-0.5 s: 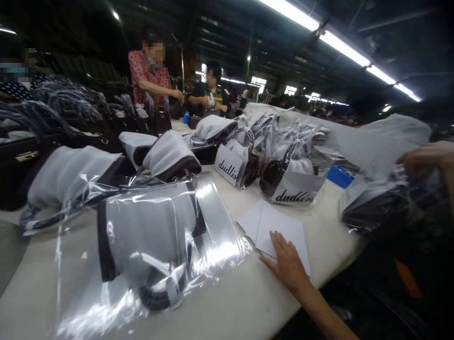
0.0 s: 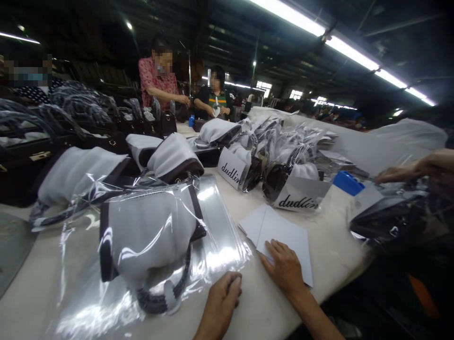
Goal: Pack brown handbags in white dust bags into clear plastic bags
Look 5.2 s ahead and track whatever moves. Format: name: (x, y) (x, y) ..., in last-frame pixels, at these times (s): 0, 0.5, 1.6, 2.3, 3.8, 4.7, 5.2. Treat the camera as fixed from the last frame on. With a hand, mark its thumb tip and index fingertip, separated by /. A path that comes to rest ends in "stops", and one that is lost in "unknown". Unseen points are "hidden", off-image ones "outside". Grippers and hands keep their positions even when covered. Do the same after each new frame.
brown handbag in white dust wrap: (150, 236) (150, 236) (150, 236) (150, 236) (156, 235) (149, 227) (147, 214)
clear plastic bag: (145, 257) (145, 257) (145, 257) (144, 264) (146, 248) (128, 261) (139, 237)
white paper card: (285, 244) (265, 278) (264, 301) (150, 228) (157, 217) (153, 202) (146, 196)
brown cardboard sheet: hidden hidden hidden hidden (270, 338) (199, 326) (163, 230)
left hand: (241, 277)/(244, 281) (242, 278)/(248, 282) outside (112, 312)/(130, 291) (159, 291)/(171, 288) (146, 279)/(167, 267) (148, 265)/(167, 239)
right hand: (264, 252)/(266, 243) (270, 273)/(277, 245) (277, 289)/(271, 281) (186, 213)/(187, 211) (299, 301)/(293, 302) (229, 280)/(224, 272) (189, 218)/(184, 219)

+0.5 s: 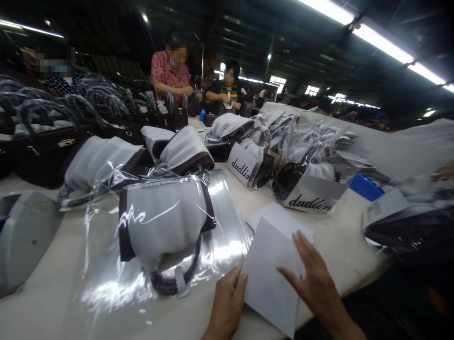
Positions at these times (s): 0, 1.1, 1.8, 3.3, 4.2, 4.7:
brown handbag in white dust wrap: (167, 225) (167, 225) (167, 225) (169, 223) (164, 215) (162, 203)
clear plastic bag: (160, 244) (160, 244) (159, 250) (160, 235) (146, 245) (154, 224)
white paper card: (273, 274) (272, 296) (164, 217) (170, 207) (167, 192) (161, 186)
brown cardboard sheet: hidden hidden hidden (277, 331) (209, 311) (176, 220)
left hand: (252, 272)/(257, 276) (145, 335)/(146, 325) (132, 289)/(148, 272) (172, 275)/(183, 274) (161, 263)/(181, 254) (163, 250)/(180, 228)
right hand: (279, 269)/(288, 242) (286, 285)/(280, 278) (198, 205)/(198, 203) (309, 300)/(302, 299) (240, 271)/(234, 264) (200, 210)/(195, 211)

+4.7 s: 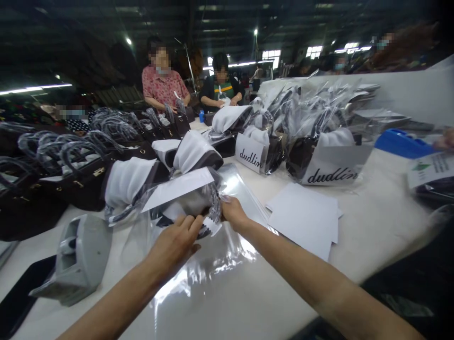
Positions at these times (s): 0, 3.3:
left hand: (193, 242)/(203, 221) (189, 168)/(183, 161)

